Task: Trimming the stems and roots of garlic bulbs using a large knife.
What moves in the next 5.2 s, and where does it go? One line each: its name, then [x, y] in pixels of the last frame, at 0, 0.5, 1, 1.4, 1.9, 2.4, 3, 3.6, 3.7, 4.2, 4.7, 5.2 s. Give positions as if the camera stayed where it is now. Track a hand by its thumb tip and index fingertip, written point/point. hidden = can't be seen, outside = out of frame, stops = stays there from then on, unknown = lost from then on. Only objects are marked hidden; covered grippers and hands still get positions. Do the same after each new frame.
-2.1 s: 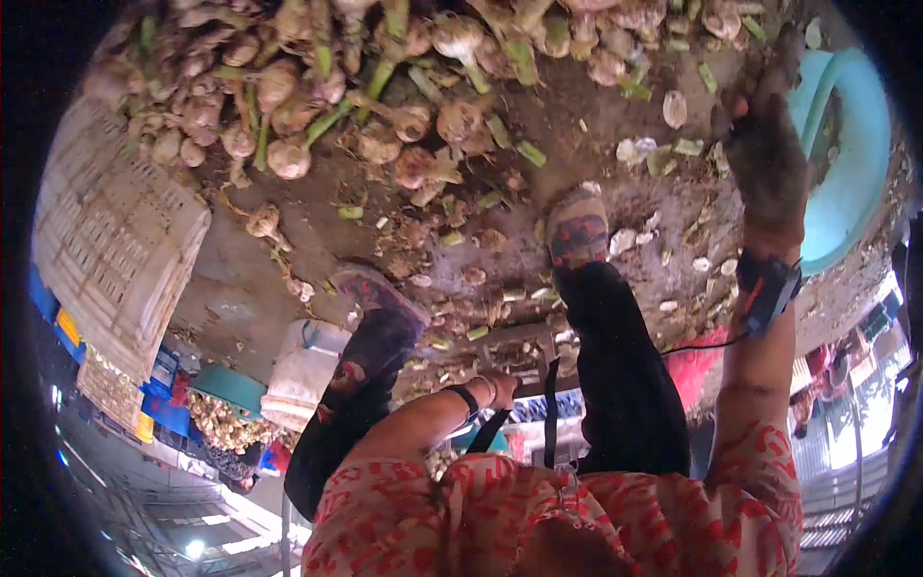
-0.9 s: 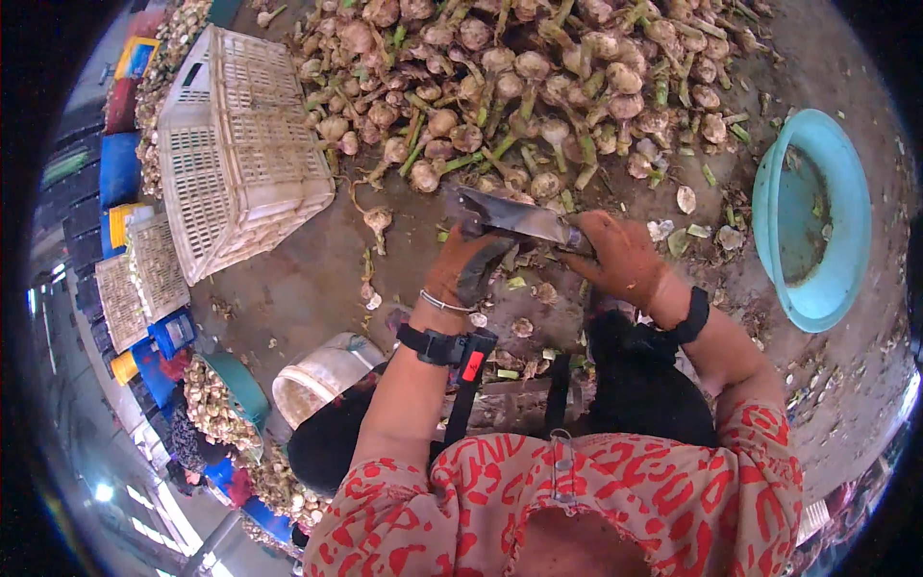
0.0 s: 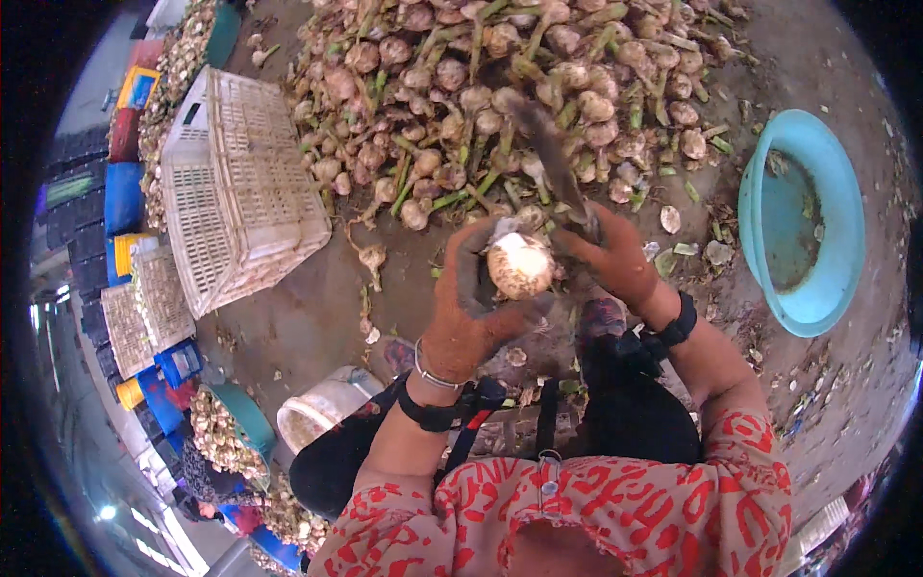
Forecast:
large cleaver knife: [552, 162] [527, 241] [545, 241] [546, 163] [542, 186] [551, 166] [506, 219] [518, 259] [569, 243] [570, 154] [579, 180] [516, 242]
garlic bulb: [519, 265] [495, 243] [516, 273] [487, 238] [268, 224] hidden hidden hidden hidden hidden hidden hidden
garlic bulb: [414, 213] [414, 213] [414, 213] [414, 213] [414, 213] [417, 215] [488, 231] [496, 240] [584, 362] [513, 249] [192, 277] hidden
garlic bulb: [371, 257] [371, 257] [371, 257] [371, 257] [371, 257] [371, 257] [371, 257] [371, 257] [371, 257] [371, 257] [371, 257] [405, 241]
left hand: [548, 300]/[500, 223] [517, 269]/[489, 214] [518, 294]/[498, 246] [507, 256]/[468, 205] [261, 240]/[281, 197] [435, 223]/[409, 206] [495, 259]/[481, 217] [527, 305]/[509, 244] [568, 377]/[578, 285] [523, 274]/[507, 225] [290, 271]/[302, 236] [415, 269]/[404, 254]
right hand: [565, 239]/[571, 216] [562, 268]/[566, 229] [571, 278]/[580, 248] [551, 246]/[557, 221] [539, 236]/[542, 222] [541, 226]/[543, 208] [535, 265]/[548, 224] [559, 264]/[569, 233] [565, 264]/[578, 240] [555, 258]/[549, 218] [578, 232]/[582, 216] [516, 258]/[524, 231]

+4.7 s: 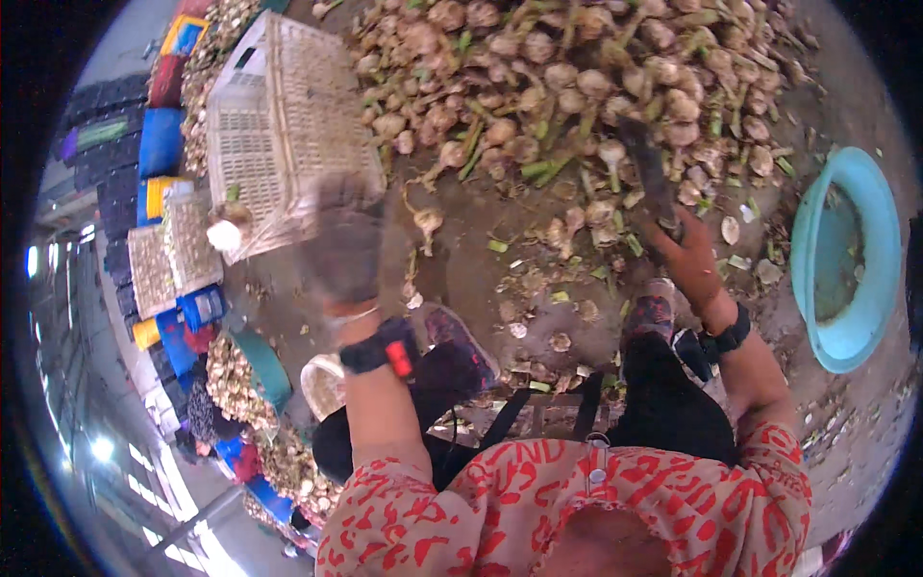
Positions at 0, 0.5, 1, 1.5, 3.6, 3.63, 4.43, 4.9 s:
large cleaver knife: [650, 176] [582, 229] [552, 260] [627, 221] [569, 254] [570, 254] [643, 165] [604, 181]
garlic bulb: [427, 221] [458, 214] [541, 230] [609, 289] [555, 233] [555, 233] [617, 262] [563, 244]
left hand: [335, 231]/[353, 196] [464, 243]/[453, 227] [546, 270]/[550, 242] [631, 350]/[624, 233] [553, 260]/[548, 228] [550, 261]/[547, 231] [631, 310]/[614, 232] [564, 242]/[567, 211]
right hand: [645, 228]/[648, 213] [581, 245]/[591, 219] [597, 287]/[607, 254] [612, 243]/[626, 222] [600, 281]/[612, 252] [598, 284]/[611, 254] [634, 250]/[631, 212] [620, 247]/[624, 226]

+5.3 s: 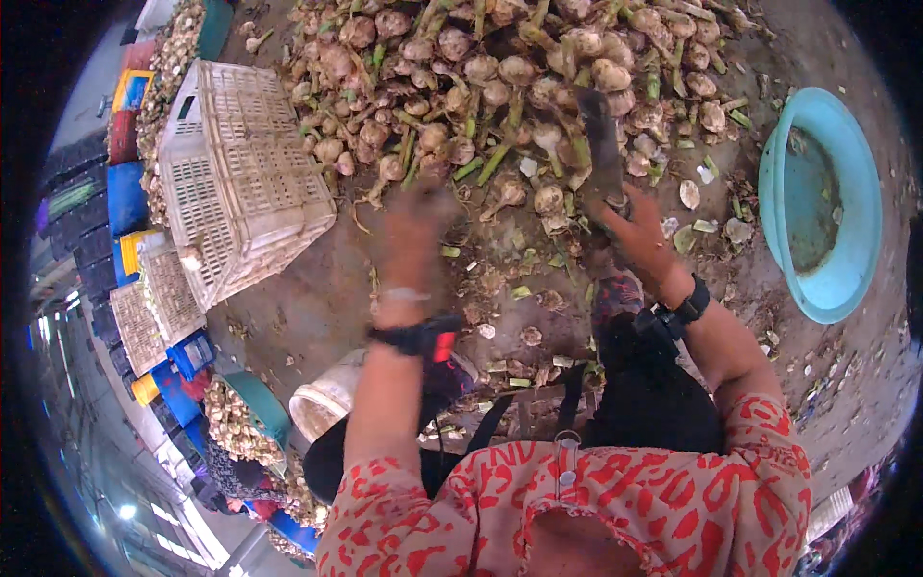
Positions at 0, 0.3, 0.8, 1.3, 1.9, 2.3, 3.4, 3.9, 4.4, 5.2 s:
large cleaver knife: [601, 147] [585, 165] [524, 239] [572, 221] [516, 173] [598, 137] [556, 228] [623, 117] [608, 178] [567, 157]
white plastic bucket: [325, 397] [325, 397] [325, 397] [325, 397] [325, 397] [325, 397] [325, 397] [325, 397] [325, 397] [354, 392]
garlic bulb: [511, 192] [512, 188] [513, 219] [572, 249] [459, 205] hidden hidden hidden hidden hidden
garlic bulb: [548, 201] [548, 201] [548, 201] [548, 201] [548, 201] [548, 201] [523, 235] [571, 224] [224, 245] hidden
left hand: [431, 215]/[425, 184] [515, 206]/[494, 184] [513, 257]/[509, 229] [566, 273]/[548, 216] [442, 197]/[449, 193] [531, 214]/[509, 175] [549, 283]/[525, 226] [571, 247]/[557, 186] [230, 241]/[231, 228] [320, 393]/[314, 385]
right hand: [596, 207]/[600, 192] [588, 226]/[593, 210] [568, 270]/[574, 233] [592, 248]/[604, 228] [525, 236]/[531, 209] [594, 192]/[606, 179] [586, 246]/[594, 218] [594, 228]/[578, 199] [616, 225]/[621, 202] [573, 209]/[579, 193]

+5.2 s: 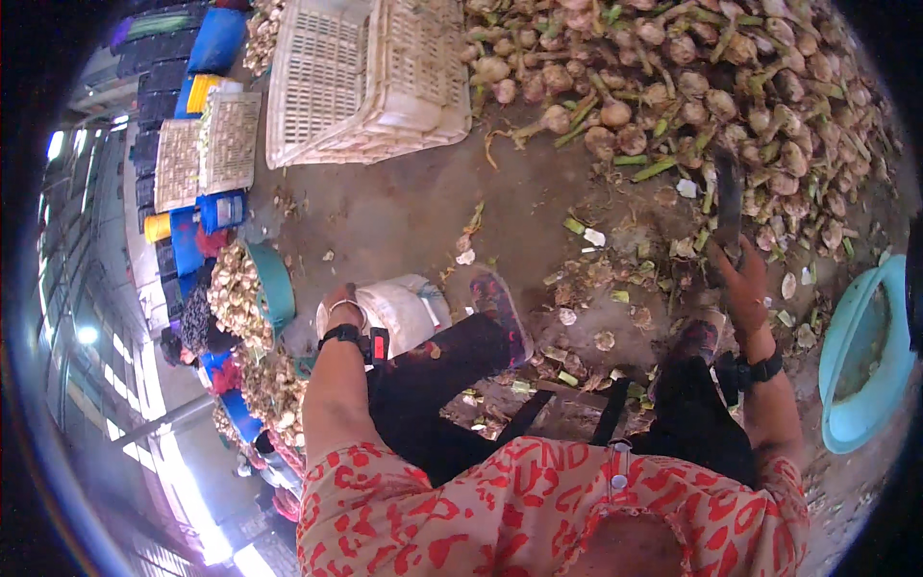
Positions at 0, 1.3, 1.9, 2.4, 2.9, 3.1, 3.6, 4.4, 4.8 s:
large cleaver knife: [728, 202] [639, 220] [682, 239] [787, 191] [706, 219] [746, 214] [742, 205] [731, 262] [694, 248]
white plastic bucket: [387, 317] [405, 213] stops
garlic bulb: [600, 141] [655, 195] [766, 330] [773, 257] [693, 219] [430, 44] hidden hidden hidden
garlic bulb: [630, 140] [630, 140] [630, 140] [630, 140] [630, 140] [630, 140] [592, 140] [744, 236] [738, 236]
left hand: [352, 305]/[349, 294] [628, 229]/[630, 205] [713, 355]/[742, 276] [729, 273]/[730, 200] [616, 199]/[646, 188] [414, 62]/[459, 42] [563, 151]/[554, 137] [692, 263]/[691, 225] [681, 259]/[681, 233]
right hand: [716, 249]/[722, 237] [672, 256]/[683, 225] [693, 275]/[703, 254] [751, 249]/[735, 221] [696, 284]/[709, 271] [723, 272]/[740, 252] [728, 246]/[728, 236] [722, 275]/[725, 253] [711, 294]/[732, 259]

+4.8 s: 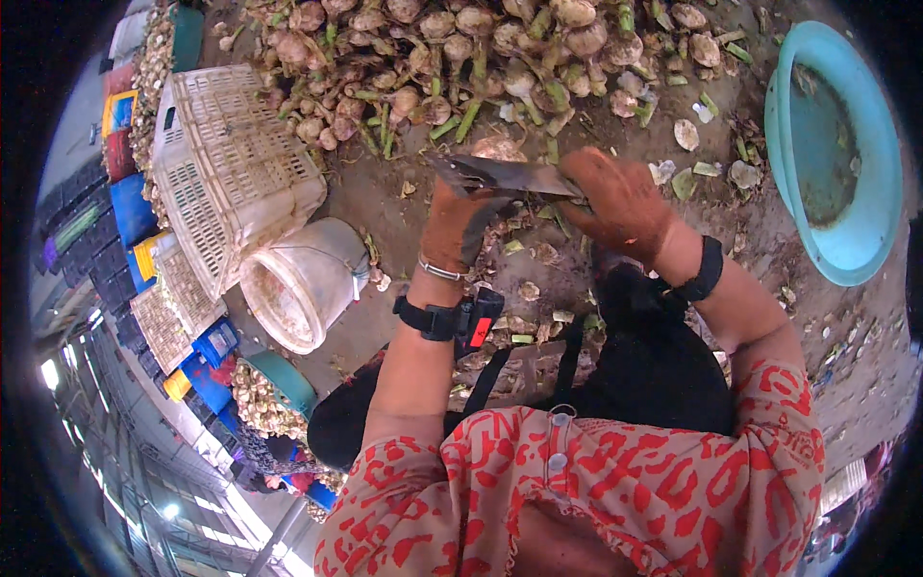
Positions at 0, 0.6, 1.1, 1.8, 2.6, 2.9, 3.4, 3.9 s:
large cleaver knife: [508, 179] [499, 184] [522, 166] [550, 145] [531, 132] [587, 90] [564, 110] [579, 112]
garlic bulb: [498, 153] [491, 157] [572, 265] [515, 188] [486, 212] hidden hidden hidden
left hand: [509, 195]/[499, 169] [501, 203]/[509, 187] [572, 277]/[551, 190] [532, 215]/[520, 167] [473, 207]/[477, 181] [196, 194]/[173, 191] unknown
right hand: [559, 209]/[560, 161] [567, 212]/[564, 174] [573, 207]/[588, 193] [588, 185]/[594, 155] [562, 172]/[571, 148] [594, 144]/[605, 126] [592, 178]/[591, 153] [578, 167]/[589, 149]

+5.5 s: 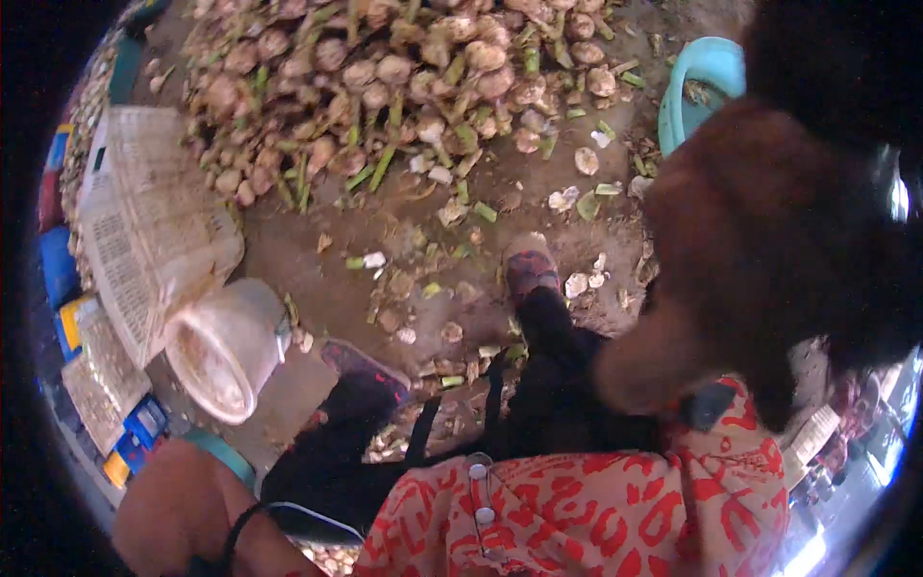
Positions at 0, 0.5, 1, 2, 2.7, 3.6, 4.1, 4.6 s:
large cleaver knife: hidden hidden [487, 56] [363, 155] [356, 136] [390, 121] [377, 149] [338, 221]
garlic bulb: hidden hidden hidden [334, 202] [304, 247] hidden hidden hidden
garlic bulb: hidden hidden hidden hidden hidden hidden [338, 174] [304, 202]

